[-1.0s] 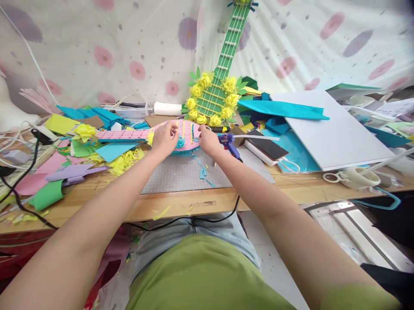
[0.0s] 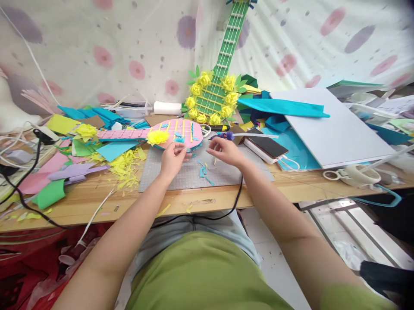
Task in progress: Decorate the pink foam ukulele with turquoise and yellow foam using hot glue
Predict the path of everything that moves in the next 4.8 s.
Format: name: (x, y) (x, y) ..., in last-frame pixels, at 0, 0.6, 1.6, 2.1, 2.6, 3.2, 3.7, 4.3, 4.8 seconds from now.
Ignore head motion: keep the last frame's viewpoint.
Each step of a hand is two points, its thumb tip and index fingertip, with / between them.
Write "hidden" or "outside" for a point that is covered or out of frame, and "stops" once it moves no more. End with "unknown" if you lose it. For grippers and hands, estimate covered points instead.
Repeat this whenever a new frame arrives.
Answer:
blue hot glue gun: (227, 136) (225, 138) (215, 148) (214, 149) (214, 149) (214, 148) (240, 135) (227, 138) (229, 137)
small turquoise foam strip: (186, 150) (184, 151) (186, 156) (187, 156) (187, 156) (187, 156) (184, 155) (171, 146) (169, 140)
left hand: (188, 149)/(184, 146) (187, 154)/(184, 149) (187, 156)/(179, 150) (186, 156)/(175, 150) (187, 156)/(176, 150) (189, 157)/(177, 150) (185, 154)/(173, 148) (172, 146)/(167, 143) (171, 142)/(165, 138)
right hand: (207, 151)/(211, 151) (218, 144)/(223, 145) (206, 157)/(211, 157) (204, 157)/(210, 157) (204, 157)/(209, 156) (205, 156)/(210, 155) (229, 137)/(231, 143) (221, 143)/(231, 142) (205, 147)/(216, 150)

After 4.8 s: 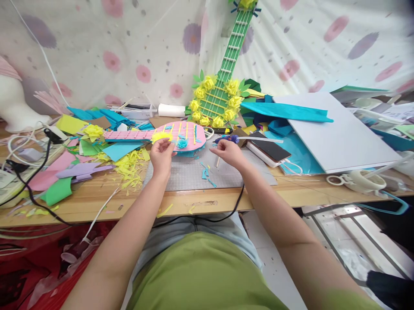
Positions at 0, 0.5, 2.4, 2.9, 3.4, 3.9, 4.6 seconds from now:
small turquoise foam strip: (173, 141) (182, 138) (187, 142) stops
left hand: (176, 143)/(170, 139) (184, 136)/(178, 133) (183, 144)/(185, 143) stops
right hand: (209, 149)/(219, 152) (183, 140)/(186, 140) unknown

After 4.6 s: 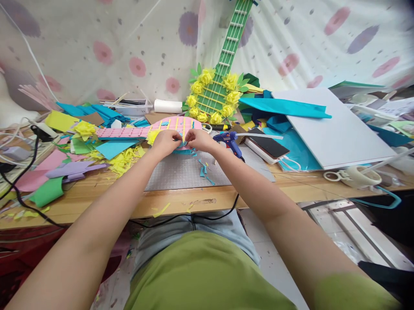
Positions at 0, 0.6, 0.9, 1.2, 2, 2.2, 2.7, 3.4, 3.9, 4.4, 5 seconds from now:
left hand: (179, 142)/(183, 141) (179, 142)/(183, 141) (179, 142)/(183, 141) (180, 141)/(184, 140) (173, 133)/(179, 126) (176, 139)/(183, 133) (193, 158)/(201, 155) (194, 149)/(191, 151) (192, 150)/(190, 152) (189, 152)/(186, 150) (195, 160)/(188, 147)
right hand: (190, 146)/(186, 142) (189, 145)/(185, 140) (187, 146)/(185, 140) (188, 144)/(185, 137) (206, 140)/(201, 132) (205, 145)/(197, 134) (203, 142)/(202, 135) (196, 152)/(197, 146) (198, 146)/(201, 142) (199, 142)/(196, 134) (192, 157)/(193, 149)

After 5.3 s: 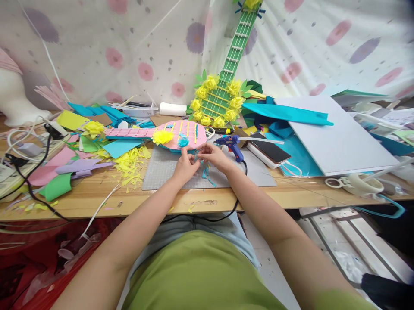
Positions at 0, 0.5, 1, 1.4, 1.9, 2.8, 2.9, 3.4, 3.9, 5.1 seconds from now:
blue hot glue gun: (232, 142) (232, 142) (231, 141) (237, 138) (222, 149) (222, 149) (222, 149) (231, 139) (227, 140) (228, 140)
small turquoise foam strip: (195, 156) (196, 155) (195, 155) (195, 155) (196, 156) (196, 156) (197, 156) (190, 149) (171, 139) (178, 139)
left hand: (200, 161)/(194, 150) (197, 154)/(195, 155) (196, 154)/(195, 156) (195, 154)/(194, 155) (195, 155)/(194, 156) (196, 156)/(195, 157) (197, 156)/(196, 157) (190, 150)/(190, 150) (171, 140)/(164, 135) (178, 148)/(172, 137)
right hand: (197, 156)/(199, 150) (208, 153)/(212, 150) (223, 147)/(229, 148) (227, 143)/(227, 149) (214, 156)/(221, 161) (214, 155)/(221, 160) (214, 155)/(222, 159) (223, 142)/(226, 147) (223, 150)/(235, 146) (184, 143)/(182, 132)

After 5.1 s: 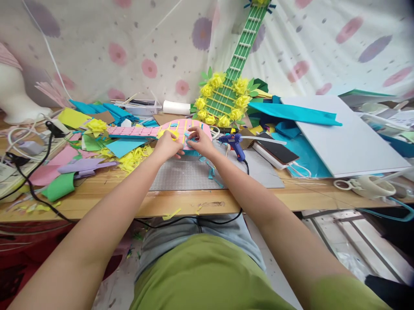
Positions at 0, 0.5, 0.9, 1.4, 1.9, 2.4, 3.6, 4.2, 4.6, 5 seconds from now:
right hand: (189, 142)/(187, 131) (189, 142)/(188, 132) (190, 143)/(187, 133) (190, 143)/(187, 133) (190, 143)/(187, 133) (191, 139)/(190, 130) (206, 150)/(209, 145) (201, 157)/(203, 148) (205, 151)/(206, 147) (219, 150)/(222, 151)

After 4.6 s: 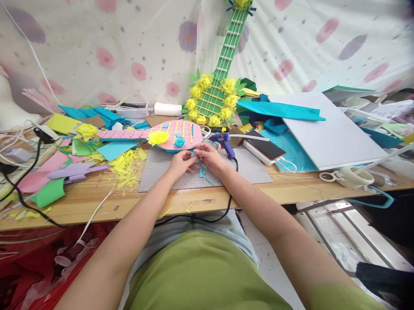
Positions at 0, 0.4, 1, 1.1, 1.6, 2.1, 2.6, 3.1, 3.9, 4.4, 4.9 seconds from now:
blue hot glue gun: (223, 139) (223, 139) (222, 138) (222, 138) (216, 145) (213, 147) (213, 147) (213, 147) (231, 135) (223, 139) (224, 140)
small turquoise foam strip: (193, 153) (191, 154) (191, 155) (191, 155) (188, 155) (187, 156) (188, 156) (188, 156) (187, 154) (189, 153) (187, 146)
left hand: (200, 156)/(194, 156) (194, 154)/(189, 155) (194, 155)/(190, 156) (194, 155)/(189, 156) (187, 155)/(186, 158) (187, 156)/(186, 159) (188, 156)/(187, 159) (189, 156)/(187, 159) (189, 153)/(185, 156) (189, 152)/(188, 154) (187, 144)/(184, 146)
right hand: (194, 151)/(196, 147) (208, 149)/(212, 150) (216, 147)/(222, 145) (218, 145)/(222, 144) (210, 152)/(214, 157) (206, 155)/(214, 159) (206, 155)/(214, 158) (207, 155)/(215, 157) (221, 138)/(223, 144) (219, 150)/(230, 145) (190, 146)/(192, 145)

